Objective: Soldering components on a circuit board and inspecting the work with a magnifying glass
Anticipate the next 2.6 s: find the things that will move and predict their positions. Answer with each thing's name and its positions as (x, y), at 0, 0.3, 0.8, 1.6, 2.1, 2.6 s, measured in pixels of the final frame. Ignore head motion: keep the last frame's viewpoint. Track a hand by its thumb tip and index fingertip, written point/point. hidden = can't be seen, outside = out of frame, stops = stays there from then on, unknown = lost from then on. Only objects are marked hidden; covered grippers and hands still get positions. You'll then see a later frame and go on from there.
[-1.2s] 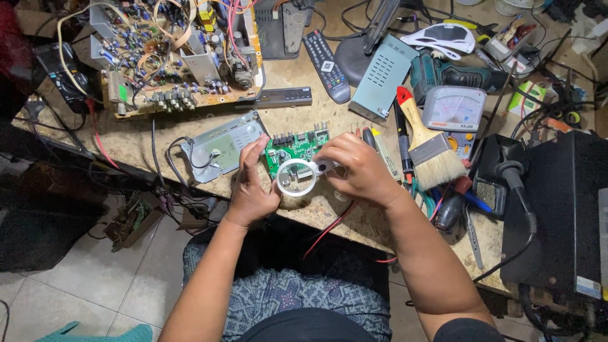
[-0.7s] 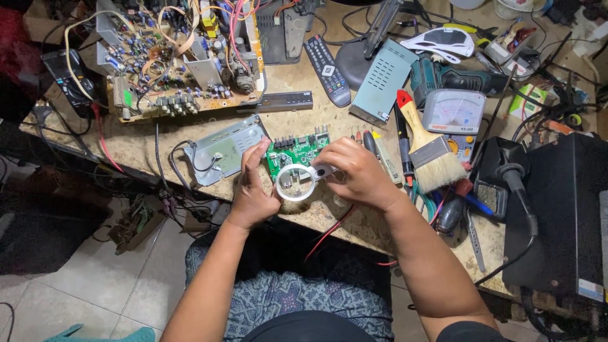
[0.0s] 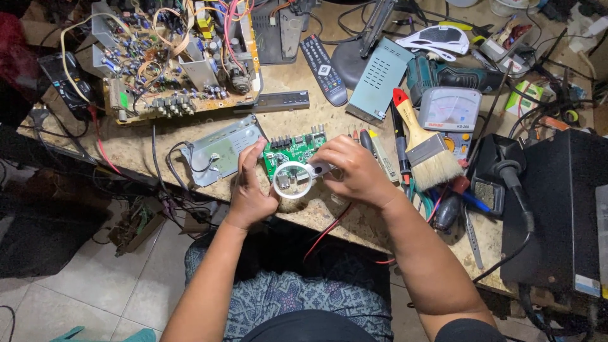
white magnifying glass: (295, 179) (294, 179) (293, 177) (298, 158) (292, 160) (303, 153)
right hand: (323, 175)/(312, 163) (323, 175)/(311, 162) (321, 173)/(312, 160) (327, 160)/(321, 145) (321, 161)/(314, 149) (336, 153)/(326, 140)

